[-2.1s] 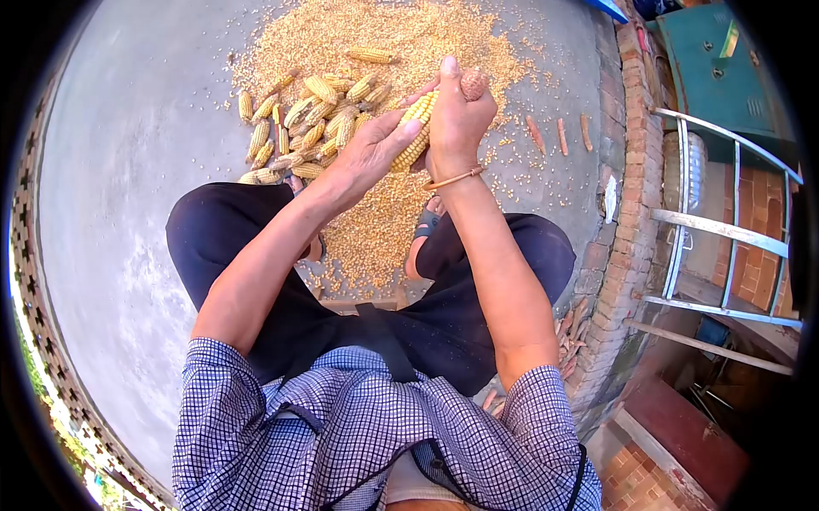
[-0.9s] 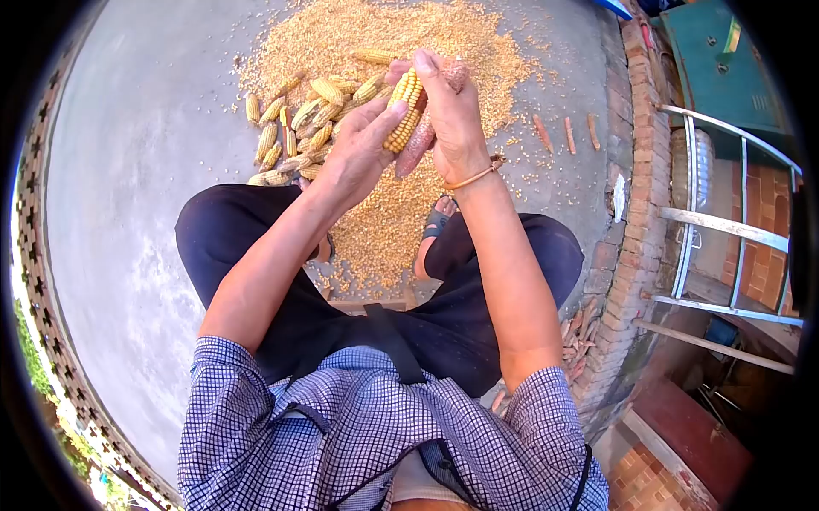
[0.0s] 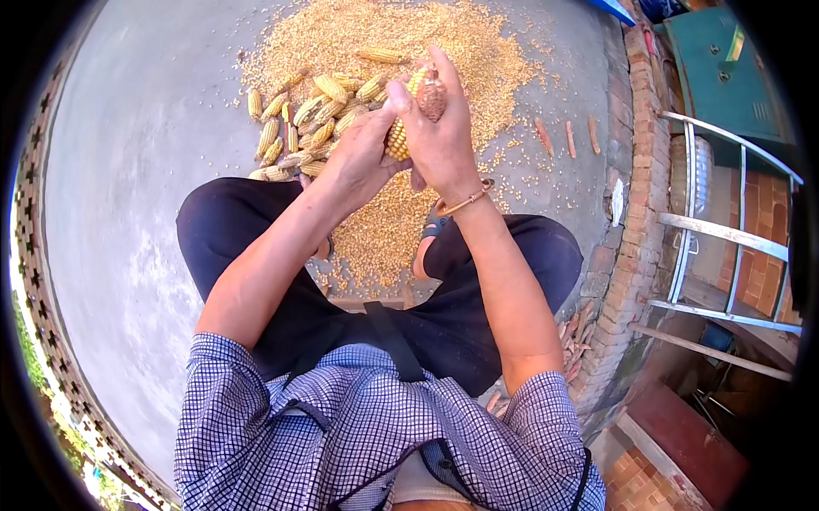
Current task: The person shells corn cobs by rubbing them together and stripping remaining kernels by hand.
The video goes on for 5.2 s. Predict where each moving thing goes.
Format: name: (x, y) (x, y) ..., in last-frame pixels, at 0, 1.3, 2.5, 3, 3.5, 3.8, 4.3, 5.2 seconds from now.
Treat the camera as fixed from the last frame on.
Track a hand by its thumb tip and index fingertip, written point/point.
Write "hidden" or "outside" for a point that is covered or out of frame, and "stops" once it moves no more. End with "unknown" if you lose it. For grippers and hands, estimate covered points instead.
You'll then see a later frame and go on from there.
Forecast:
yellow corn ear with a reddish core: (404, 115) (424, 117) (422, 108) (410, 104) (415, 105) (418, 106) (435, 125) (424, 112)
bare reddish-brown corn cob: (429, 115) (444, 129) (445, 126) (444, 111) (452, 106) (447, 118) (481, 106) (456, 117)
left hand: (387, 95)/(420, 104) (415, 108)/(425, 107) (412, 102)/(424, 104) (394, 81)/(420, 104) (411, 103)/(424, 109) (400, 85)/(419, 105) (417, 108)/(435, 140) (395, 95)/(423, 114)
right hand: (394, 85)/(430, 53) (451, 61)/(439, 70) (433, 71)/(431, 68) (431, 60)/(419, 67) (428, 69)/(436, 86) (453, 58)/(434, 70) (480, 58)/(453, 80) (466, 55)/(447, 70)

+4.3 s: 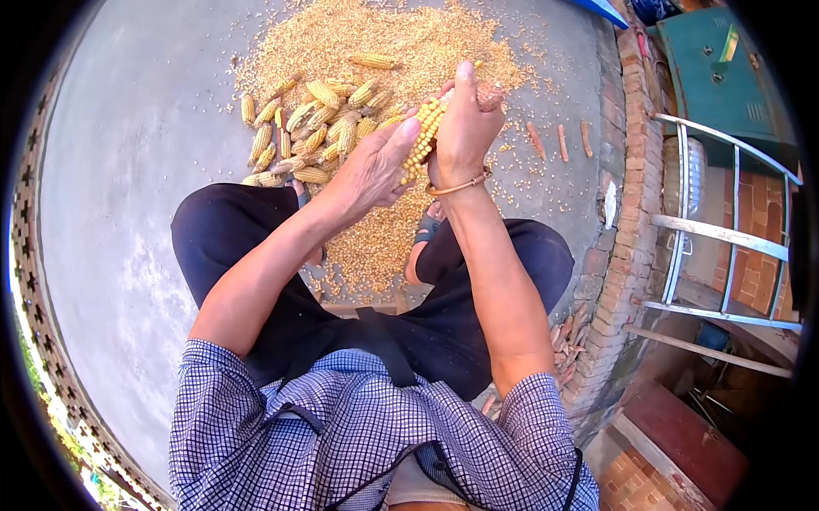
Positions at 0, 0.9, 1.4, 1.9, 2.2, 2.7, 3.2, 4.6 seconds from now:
yellow corn ear with a reddish core: (425, 132) (414, 119) (413, 107) (397, 107) (418, 113) (401, 106) (411, 105) (417, 126)
bare reddish-brown corn cob: (471, 112) (446, 124) (451, 114) (424, 123) (459, 113) (431, 132) (450, 104) (456, 125)
left hand: (406, 115)/(425, 146) (384, 102)/(413, 121) (402, 116)/(415, 119) (383, 97)/(391, 88) (418, 125)/(415, 115) (378, 91)/(407, 119) (405, 112)/(412, 103) (416, 134)/(397, 129)
right hand: (469, 65)/(443, 87) (455, 61)/(437, 77) (431, 73)/(430, 91) (423, 63)/(402, 77) (442, 71)/(427, 91) (431, 70)/(416, 77) (434, 65)/(425, 88) (448, 75)/(429, 92)

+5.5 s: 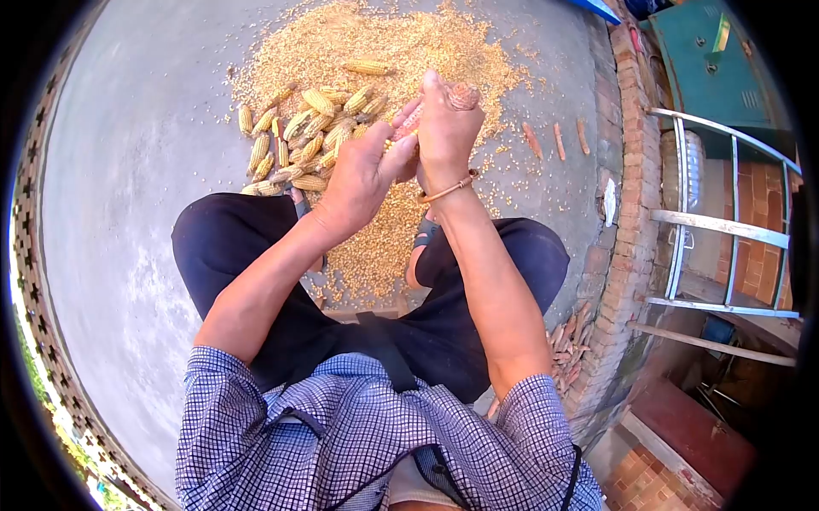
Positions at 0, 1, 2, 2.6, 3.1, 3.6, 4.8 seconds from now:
yellow corn ear with a reddish core: (409, 123) (374, 97) (381, 107) (378, 113) (384, 107) (395, 112) (389, 111)
bare reddish-brown corn cob: (450, 111) (428, 130) (433, 130) (435, 129) (424, 136) (431, 124) (419, 125)
left hand: (414, 142)/(401, 133) (346, 93)/(382, 127) (358, 95)/(379, 144) (348, 98)/(377, 148) (352, 91)/(387, 130) (391, 123)/(399, 106) (369, 95)/(395, 93)
right hand: (430, 75)/(417, 97) (408, 78)/(390, 69) (411, 79)/(403, 78) (415, 84)/(390, 69) (423, 76)/(403, 56) (401, 86)/(397, 99) (415, 61)/(395, 80)

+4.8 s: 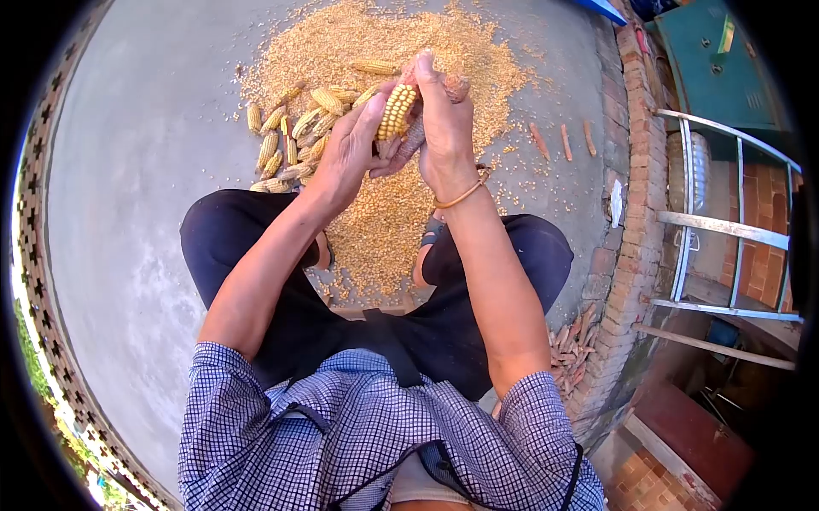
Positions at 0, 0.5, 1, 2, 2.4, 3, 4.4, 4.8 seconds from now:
yellow corn ear with a reddish core: (399, 109) (425, 103) (401, 102) (409, 101) (406, 120) (411, 100) (392, 104) (408, 101)
bare reddish-brown corn cob: (429, 123) (450, 113) (423, 127) (417, 143) (425, 139) (417, 143) (411, 151) (417, 155)
left hand: (380, 93)/(405, 92) (409, 124)/(411, 101) (405, 113)/(397, 111) (394, 119)/(406, 118) (396, 114)/(416, 115) (403, 128)/(411, 117) (388, 109)/(407, 107) (402, 122)/(415, 114)
right hand: (425, 60)/(405, 78) (428, 76)/(417, 97) (424, 61)/(405, 75) (399, 88)/(393, 93) (408, 74)/(407, 94) (397, 88)/(396, 103) (391, 80)/(381, 100) (395, 83)/(395, 99)

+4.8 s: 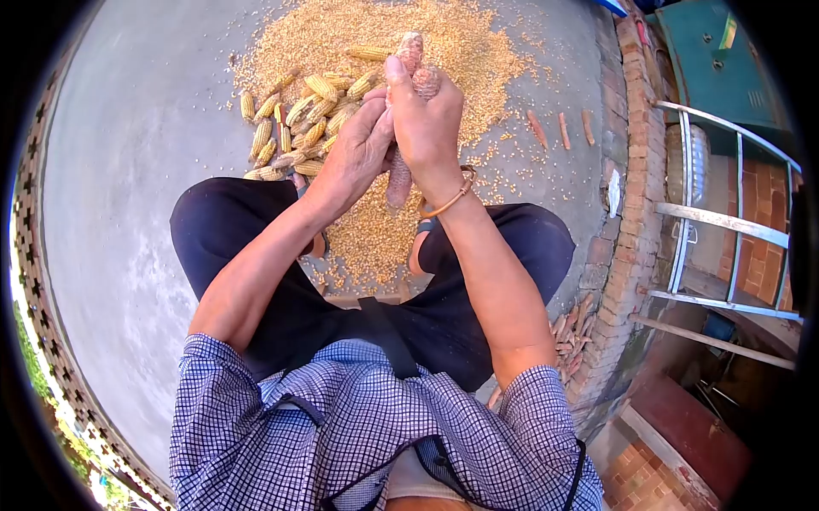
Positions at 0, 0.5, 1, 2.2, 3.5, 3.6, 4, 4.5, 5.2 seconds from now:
yellow corn ear with a reddish core: (403, 83) (401, 74) (395, 98) (402, 94) (357, 79) (358, 83) (351, 92) (339, 99) (344, 94)
bare reddish-brown corn cob: (412, 138) (398, 148) (438, 119) (445, 126) (393, 143) (387, 146) (378, 153) (373, 160) (376, 178)
left hand: (397, 104)/(409, 96) (395, 106)/(405, 98) (388, 97)/(402, 136) (400, 116)/(402, 117) (340, 70)/(353, 71) (333, 73)/(351, 70) (327, 76)/(345, 58) (316, 50)/(366, 48) (328, 54)/(379, 38)
right hand: (389, 64)/(390, 81) (376, 77)/(378, 84) (404, 66)/(410, 50) (427, 74)/(430, 53) (350, 134)/(362, 123) (350, 135)/(368, 127) (352, 138)/(371, 130) (329, 150)/(339, 155) (328, 154)/(337, 150)

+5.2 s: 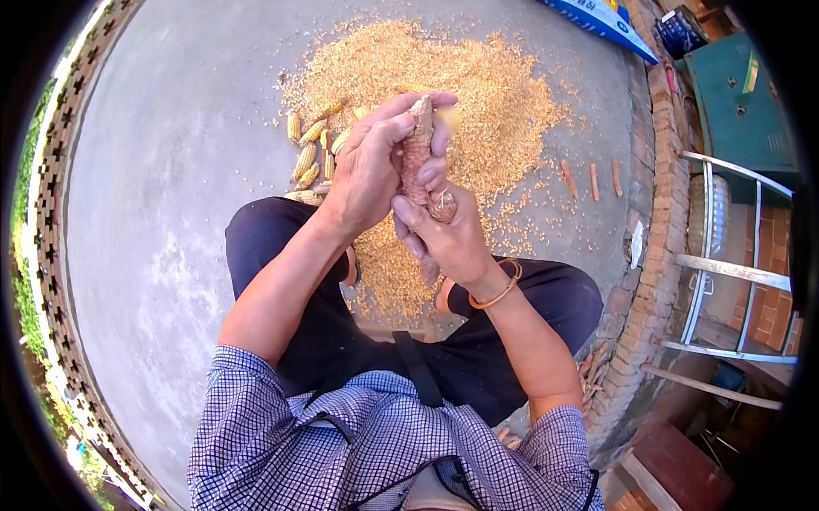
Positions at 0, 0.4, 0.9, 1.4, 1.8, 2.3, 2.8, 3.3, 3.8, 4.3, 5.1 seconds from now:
yellow corn ear with a reddish core: (417, 149) (417, 143) (423, 141) (420, 143) (416, 147) (438, 152) (437, 138) (428, 141) stops
left hand: (410, 112)/(452, 100) (404, 113)/(446, 89) (401, 103)/(455, 93) (402, 98)/(450, 94) (402, 103)/(446, 103) (420, 104)/(464, 100) (430, 117)/(441, 87) (420, 102)/(449, 92) (410, 111)/(457, 92) (415, 106)/(448, 93) (411, 99)/(445, 87)
right hand: (395, 202)/(403, 199) (403, 193)/(413, 180) (417, 189)/(411, 178) (417, 188)/(412, 177) (412, 195)/(410, 180) (450, 181)/(422, 180) (444, 171)/(426, 174) (430, 177)/(414, 182) (435, 178)/(422, 181) (444, 170)/(424, 180) (449, 171)/(436, 191)

